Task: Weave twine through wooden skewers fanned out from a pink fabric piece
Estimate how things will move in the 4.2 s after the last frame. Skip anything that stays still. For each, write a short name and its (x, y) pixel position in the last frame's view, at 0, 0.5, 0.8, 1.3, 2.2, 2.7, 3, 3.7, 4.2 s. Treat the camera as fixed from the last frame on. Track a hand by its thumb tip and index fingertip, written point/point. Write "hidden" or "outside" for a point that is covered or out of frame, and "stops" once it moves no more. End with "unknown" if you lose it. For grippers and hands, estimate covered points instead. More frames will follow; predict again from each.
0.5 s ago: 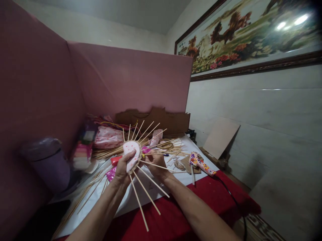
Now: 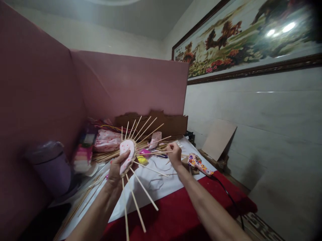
pink fabric piece with fanned wooden skewers: (127, 155) (123, 155) (121, 154) (119, 154) (130, 158) (130, 159) (130, 163) (133, 164) (133, 166)
thin brown twine: (164, 156) (157, 162) (159, 167) (158, 168) (145, 161) (151, 158) (151, 158) (162, 148) (168, 140)
left hand: (131, 153)/(132, 151) (126, 152)/(128, 152) (124, 152)/(126, 151) (122, 151)/(123, 151) (134, 157)/(137, 157) (134, 159)/(137, 156) (134, 158)/(137, 157) (137, 162)/(140, 160) (138, 164)/(142, 161)
right hand: (161, 146)/(162, 148) (161, 145)/(161, 147) (175, 143)/(175, 148) (166, 148)/(163, 151) (143, 158)/(145, 166) (151, 153)/(151, 158) (151, 153)/(153, 159) (162, 143)/(163, 146) (174, 132)/(175, 135)

